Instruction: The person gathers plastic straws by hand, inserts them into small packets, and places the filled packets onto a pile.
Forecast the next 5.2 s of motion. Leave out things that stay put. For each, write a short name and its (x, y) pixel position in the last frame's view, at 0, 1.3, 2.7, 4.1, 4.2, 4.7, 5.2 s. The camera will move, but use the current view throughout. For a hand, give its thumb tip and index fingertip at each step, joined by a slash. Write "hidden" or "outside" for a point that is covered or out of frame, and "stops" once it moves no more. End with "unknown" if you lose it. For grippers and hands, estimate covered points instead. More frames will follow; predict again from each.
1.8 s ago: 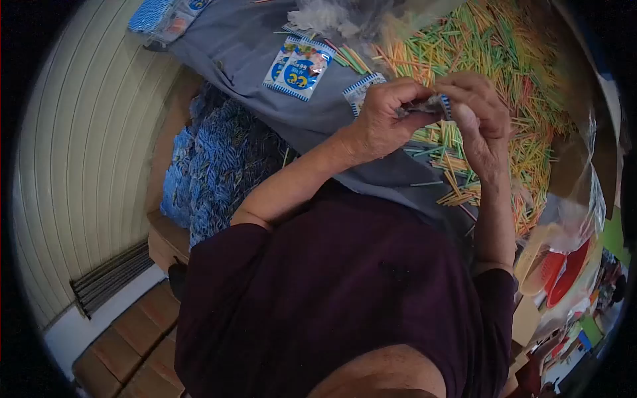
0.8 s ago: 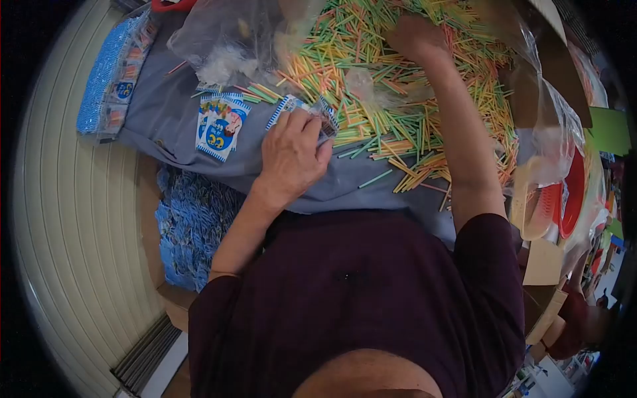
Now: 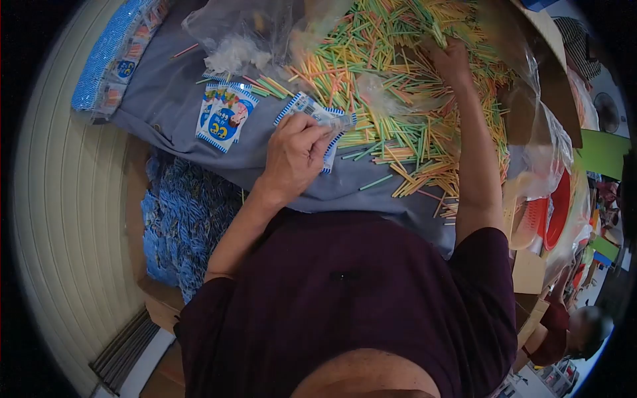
blue and white packet: (326, 121) (381, 81) (415, 69) (239, 122) stops
blue and white packet: hidden hidden (304, 118) (319, 117) (311, 117) (308, 118) (324, 119)
bunch of colored straws: (438, 35) (483, 61) hidden hidden hidden hidden hidden
left hand: (324, 140)/(326, 131) (366, 100)/(361, 87) (417, 86)/(422, 72) (325, 135)/(324, 134) (327, 143)/(326, 142) (328, 146)/(327, 139) (297, 139)/(321, 124)
right hand: (420, 44)/(431, 39) (492, 38)/(456, 37) (471, 41)/(433, 8) (440, 55)/(452, 48) (447, 52)/(454, 43) (457, 63)/(468, 53) (465, 71)/(470, 61)

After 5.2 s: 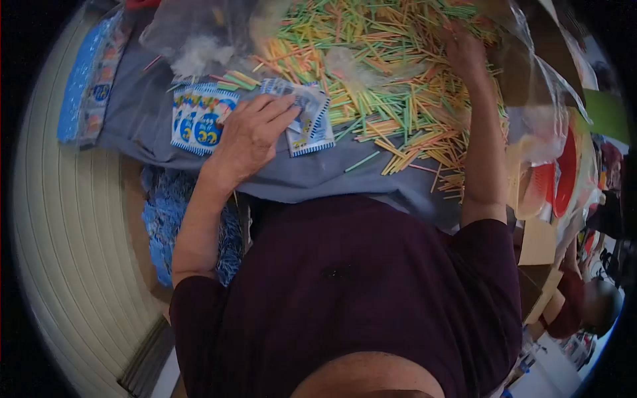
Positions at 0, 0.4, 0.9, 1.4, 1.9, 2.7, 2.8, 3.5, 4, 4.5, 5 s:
blue and white packet: (294, 103) (288, 99) (301, 98) (295, 98) (293, 96) (288, 110) (286, 112) (282, 112) (231, 109) (245, 95) (248, 109)
bunch of colored straws: hidden hidden (458, 55) (480, 29) (406, 24) (383, 41) (379, 42) (422, 13) (436, 14) (370, 63) (329, 65)
left hand: (271, 129)/(293, 109) (284, 122)/(288, 113) (299, 116)/(300, 109) (295, 119)/(296, 115) (295, 116)/(294, 113) (297, 129)/(299, 122) (296, 127)/(300, 120) (294, 131)/(297, 123) (226, 106)/(231, 101) (237, 96)/(244, 79) (261, 124)/(270, 113)
right hand: (447, 32)/(452, 21) (458, 38)/(458, 27) (457, 61)/(458, 49) (457, 20)/(466, 36) (388, 19)/(386, 29) (390, 45)/(368, 32) (389, 40)/(366, 26) (402, 9)/(398, 11) (411, 10)/(419, 20) (331, 75)/(323, 69) (298, 90)/(294, 92)

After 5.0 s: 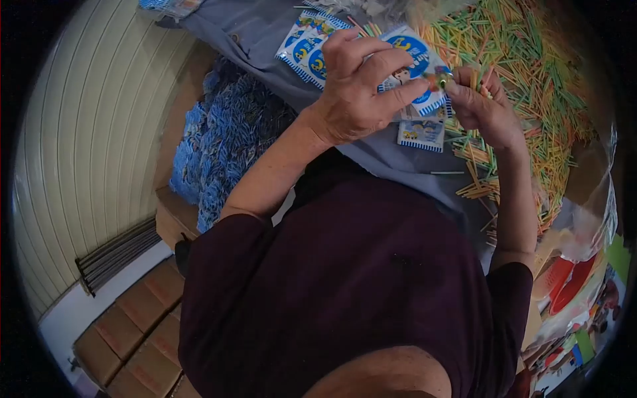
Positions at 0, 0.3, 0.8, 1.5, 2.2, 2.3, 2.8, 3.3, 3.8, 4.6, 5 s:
blue and white packet: (410, 70) (397, 79) (420, 97) (530, 83) (537, 77) (524, 72) (338, 52) (327, 58) stops
blue and white packet: (421, 104) (421, 104) (421, 104) (421, 104) (421, 104) (421, 104) (417, 99) (404, 98) (411, 93) (378, 69) (353, 53)
blue and white packet: hidden hidden hidden hidden hidden hidden (384, 89) (384, 89) (395, 88) (409, 89) (420, 90)
bunch of colored straws: (484, 82) (544, 86) (536, 109) (569, 102) hidden hidden hidden hidden hidden hidden hidden
left hand: (400, 88)/(425, 86) (393, 93)/(405, 88) (395, 97)/(396, 92) (524, 94)/(521, 85) (531, 73)/(535, 68) (524, 67)/(528, 62) (335, 36)/(336, 23) (355, 78)/(361, 72) (355, 99)/(361, 93) (306, 14)/(312, 6) (311, 46)/(317, 32)
right hand: (448, 83)/(439, 81) (512, 51)/(496, 47) (551, 82)/(518, 70) (585, 93)/(533, 59) (564, 77)/(555, 48) (522, 78)/(524, 52) (442, 102)/(441, 71) (422, 101)/(398, 61) (427, 93)/(412, 75) (431, 102)/(427, 83) (373, 67)/(354, 48)

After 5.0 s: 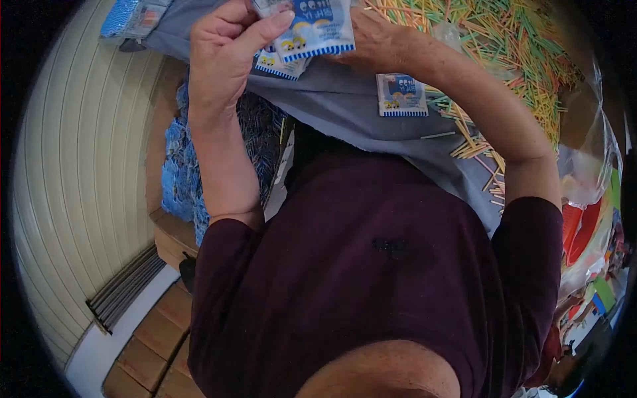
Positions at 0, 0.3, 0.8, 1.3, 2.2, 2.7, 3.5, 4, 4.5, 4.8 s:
blue and white packet: (314, 27) (355, 75) (384, 125) (383, 122) (334, 74) (398, 53) (402, 57) (385, 63) (385, 63) (391, 59)
blue and white packet: (391, 52) (399, 50) (414, 101) (413, 110) (351, 48) (422, 37) (422, 52) (423, 62) stops
blue and white packet: (401, 95) (401, 95) (401, 95) (397, 78) hidden hidden hidden hidden hidden hidden
left hand: (269, 29)/(273, 14) (345, 82)/(348, 69) (375, 133)/(381, 126) (370, 129)/(369, 122) (318, 74)/(317, 68) (397, 51)/(397, 17) (382, 56)/(386, 5) outside outside (393, 65)/(389, 56)
right hand: (340, 42)/(317, 27) (362, 37)/(342, 21) (407, 66)/(386, 43) (399, 70)/(384, 48) (382, 67)/(373, 57) (463, 68)/(459, 61) (457, 67)/(456, 58) (454, 65)/(453, 58) (534, 68)/(535, 60) (526, 21)/(527, 15)

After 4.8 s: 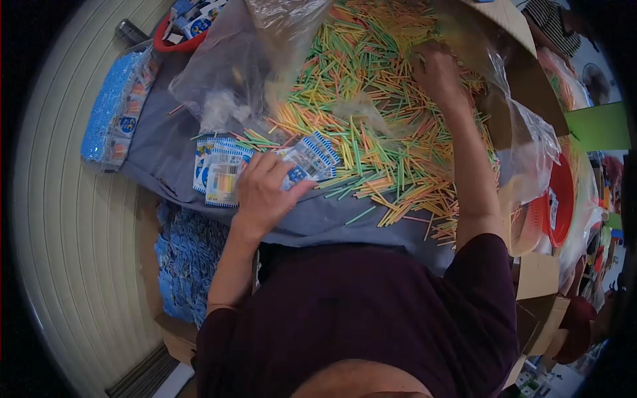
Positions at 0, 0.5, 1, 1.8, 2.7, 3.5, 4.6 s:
blue and white packet: (304, 164) (303, 154) (310, 154) (306, 158) (306, 156) (360, 115) (364, 110)
bunch of colored straws: hidden hidden hidden (465, 83) (444, 83) (411, 93) (389, 100)
left hand: (298, 177)/(291, 173) (308, 179)/(308, 168) (305, 177)/(307, 168) (294, 179)/(297, 168) (286, 176)/(284, 170) (351, 130)/(349, 124) (353, 126)/(354, 118)
right hand: (414, 58)/(414, 50) (362, 42)/(368, 33) (408, 78)/(400, 71) (455, 96)/(451, 82) (439, 68)/(419, 81) (424, 67)/(378, 77) (383, 88)/(338, 78)

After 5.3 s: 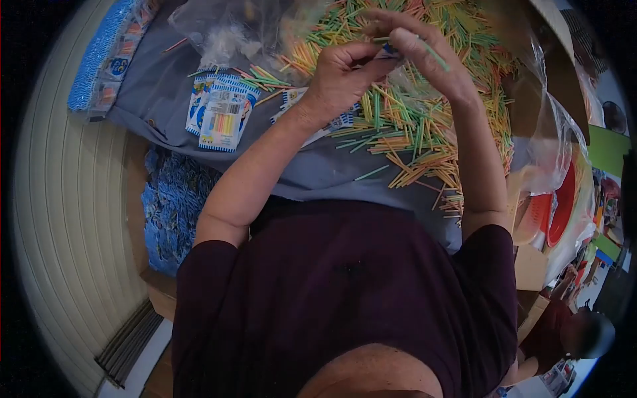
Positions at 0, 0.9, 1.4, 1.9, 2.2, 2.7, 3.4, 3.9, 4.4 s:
blue and white packet: (386, 52) (356, 80) (378, 84) (373, 71) (376, 66) (388, 53) (345, 73) (375, 74) (377, 78)
few pink straws: hidden hidden (471, 62) (448, 54) (446, 67) hidden hidden hidden hidden
few yellow straws: hidden hidden hidden hidden hidden hidden (364, 93) (401, 72) (400, 76)
left hand: (392, 66)/(394, 63) (351, 93)/(345, 79) (358, 93)/(353, 87) (357, 84)/(354, 74) (358, 80)/(356, 67) (374, 71)/(374, 61) (327, 94)/(324, 80) (364, 94)/(362, 79) (354, 95)/(357, 80)
right hand: (388, 35)/(366, 27) (455, 64)/(451, 55) (457, 58)/(455, 56) (425, 48)/(422, 40) (417, 54)/(409, 47) (416, 48)/(410, 38) (389, 116)/(370, 110) (417, 78)/(420, 70) (412, 80)/(412, 70)

